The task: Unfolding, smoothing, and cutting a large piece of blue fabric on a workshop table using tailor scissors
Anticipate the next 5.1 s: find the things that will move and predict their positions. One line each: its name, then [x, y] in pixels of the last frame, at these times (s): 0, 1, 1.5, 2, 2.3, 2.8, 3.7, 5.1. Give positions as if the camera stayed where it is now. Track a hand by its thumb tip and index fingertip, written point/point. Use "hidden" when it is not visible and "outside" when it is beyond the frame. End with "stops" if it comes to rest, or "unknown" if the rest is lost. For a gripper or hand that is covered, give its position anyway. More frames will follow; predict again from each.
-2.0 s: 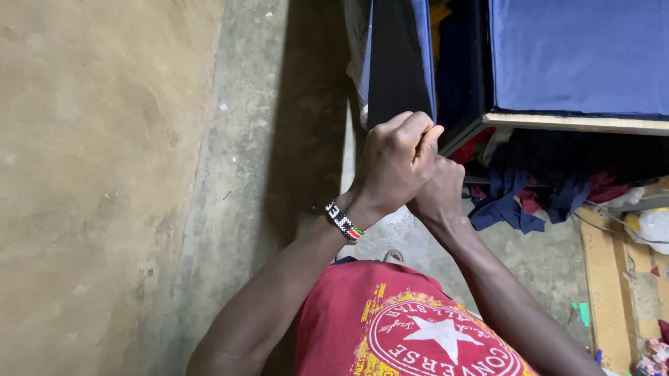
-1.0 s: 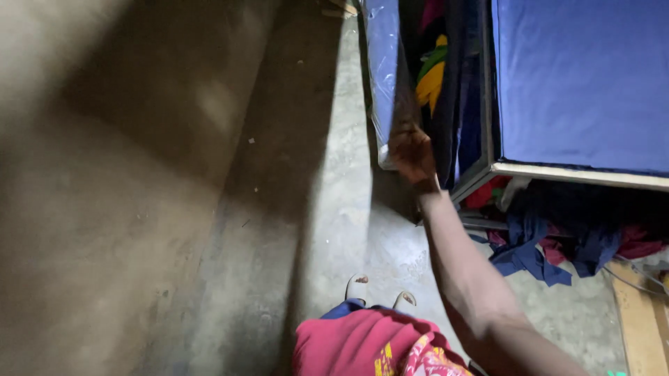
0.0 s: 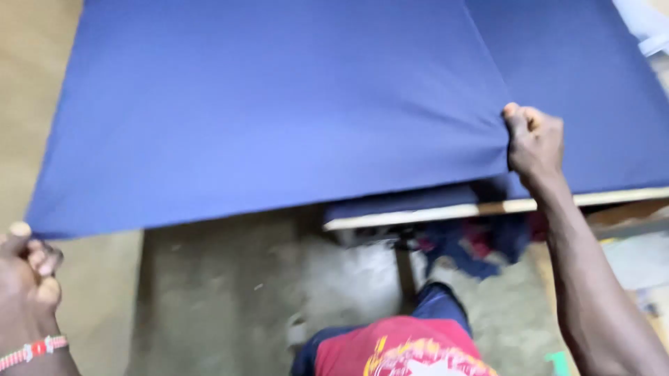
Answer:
blue fabric sheet: [277, 104] [435, 86] [429, 93] [437, 99] [438, 114] [460, 128] [468, 133] [469, 132]
left hand: [27, 230]/[22, 234] [300, 170]/[305, 180] [297, 172]/[298, 179] [302, 184]/[302, 186] [304, 194]/[304, 197] [309, 197]/[310, 201] [321, 202]/[325, 211] [325, 203]/[327, 214]
right hand: [514, 108]/[525, 141] [653, 98]/outside [654, 122]/[658, 122] outside outside outside outside outside

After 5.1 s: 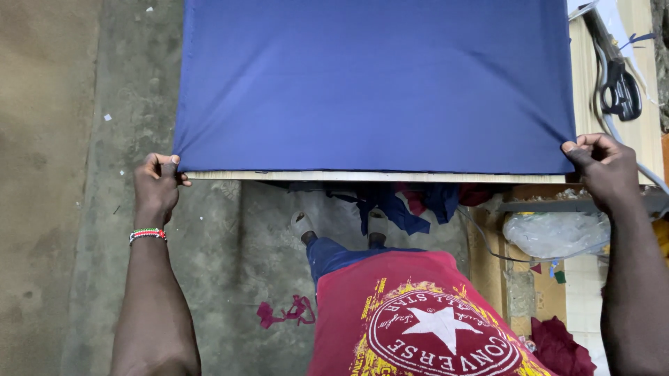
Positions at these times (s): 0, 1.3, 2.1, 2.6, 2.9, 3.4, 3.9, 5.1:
blue fabric sheet: [376, 86] [372, 79] [387, 74] [392, 84] [362, 49] stops
left hand: [175, 154]/[176, 166] [182, 160]/[178, 172] [181, 137]/[216, 112] [332, 101]/[319, 49] [371, 104]/[350, 50] [377, 101]/[356, 48] [377, 100]/[357, 44] [505, 22]/outside
right hand: [565, 145]/[574, 147] [547, 152]/[524, 129] [506, 133]/[464, 110] [504, 141]/[463, 119] [504, 133]/[462, 112] [444, 105]/[452, 72] [479, 74]/[510, 42] [533, 56]/[522, 46]

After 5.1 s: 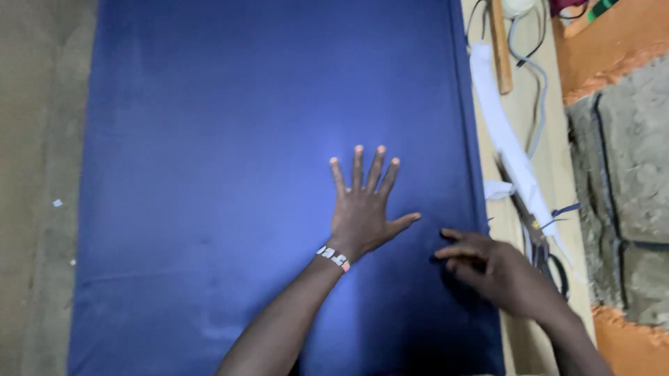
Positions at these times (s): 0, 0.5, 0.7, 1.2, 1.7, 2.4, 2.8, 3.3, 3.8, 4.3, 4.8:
left hand: [421, 219]/[398, 161] [425, 217]/[404, 162] [421, 217]/[400, 164] [420, 212]/[399, 158] [412, 216]/[395, 161] [362, 240]/[337, 194] [227, 300]/[188, 267] [352, 291]/[315, 238] [379, 290]/[344, 231] [372, 282]/[343, 228] [373, 280]/[340, 227]

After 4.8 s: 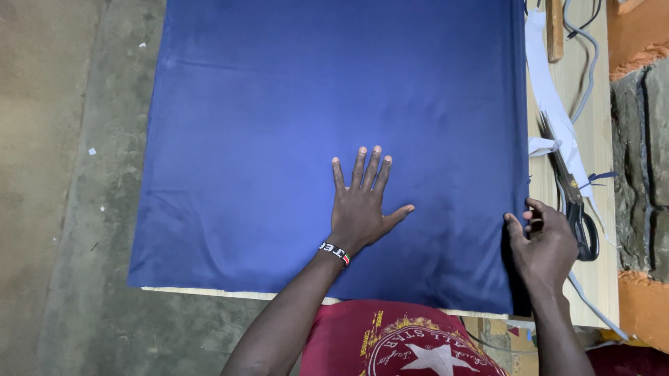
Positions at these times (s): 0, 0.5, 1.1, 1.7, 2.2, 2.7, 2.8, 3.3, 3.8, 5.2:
blue fabric sheet: [337, 148] [330, 147] [320, 154] [320, 142] [346, 140] [363, 143] [362, 144] [353, 157] [335, 183] [256, 199]
left hand: [414, 208]/[389, 157] [413, 209]/[390, 159] [414, 211]/[390, 163] [442, 226]/[447, 195] [515, 286]/[529, 286] [526, 290]/[528, 291] [525, 290]/[530, 291] [522, 289]/[530, 286] [309, 266]/[311, 261] [157, 272]/[150, 276]
right hand: [510, 217]/[528, 201] [514, 236]/[525, 244] [513, 271]/[523, 277] [513, 302]/[532, 294] [513, 308]/[522, 302] [519, 315]/[526, 303] [514, 312]/[523, 302] [503, 307]/[512, 310] [459, 291]/[458, 319] [182, 265]/[172, 286]

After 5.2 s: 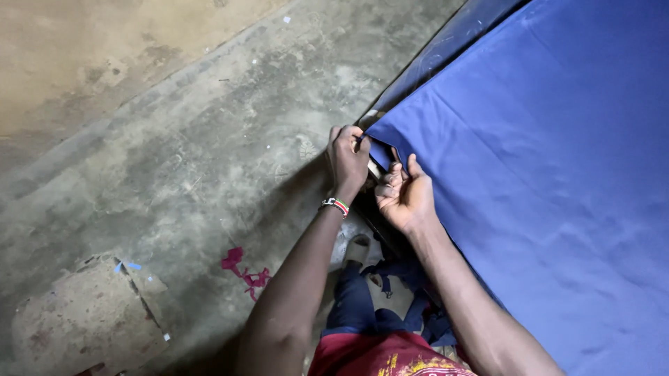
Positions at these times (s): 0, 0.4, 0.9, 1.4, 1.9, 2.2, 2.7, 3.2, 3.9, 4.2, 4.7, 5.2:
blue fabric sheet: [549, 162] [492, 116] outside stops
blue fabric sheet: hidden hidden hidden outside [368, 5] [338, 30] [323, 30] [333, 33] outside outside [333, 3] [342, 34]
left hand: [368, 139]/[362, 137] [362, 126]/[359, 134] [355, 102]/[347, 103] outside [309, 71]/[319, 64] [263, 65]/[283, 57] [236, 58]/[241, 46] [260, 64]/[263, 60] [258, 41]/[267, 73] [262, 44]/[256, 71] [284, 34]/[286, 73] [286, 98]/[301, 101]
right hand: [412, 152]/[396, 159] [404, 155]/[387, 171] [350, 165]/[344, 174] outside outside/[343, 19] [326, 56]/[323, 66] [284, 81]/[290, 85] [302, 86]/[306, 87] [292, 22]/[295, 39] [302, 44]/[307, 50] [336, 38]/[329, 43] [308, 77]/[298, 91]

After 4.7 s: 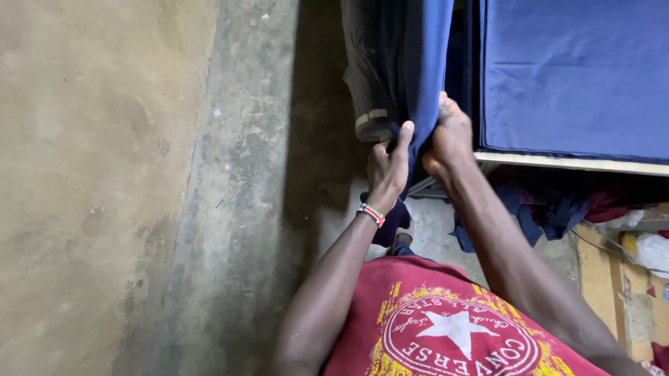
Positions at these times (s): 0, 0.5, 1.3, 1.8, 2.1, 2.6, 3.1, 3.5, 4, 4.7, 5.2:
blue fabric sheet: [418, 68] [394, 84] [382, 99] [371, 94] [369, 105] [344, 100] [377, 91] [364, 96] [363, 101] [418, 105] [399, 86]
left hand: [408, 125]/[411, 151] [376, 170]/[383, 161] [288, 199]/[296, 194] [365, 149]/[381, 151] [354, 145]/[368, 145] [329, 128]/[332, 111] [347, 175]/[344, 187] [363, 171]/[366, 180] [312, 155]/[313, 153] [276, 126]/[278, 127] [379, 137]/[378, 141]
right hand: [435, 91]/[430, 100] [414, 139]/[414, 156] [479, 155]/[486, 172] [401, 194]/[392, 181] [425, 227]/[424, 219] [419, 222]/[420, 231] [405, 182]/[408, 184] [372, 190]/[375, 185] [433, 157]/[441, 158] [552, 135]/[554, 143] [424, 142]/[431, 140]

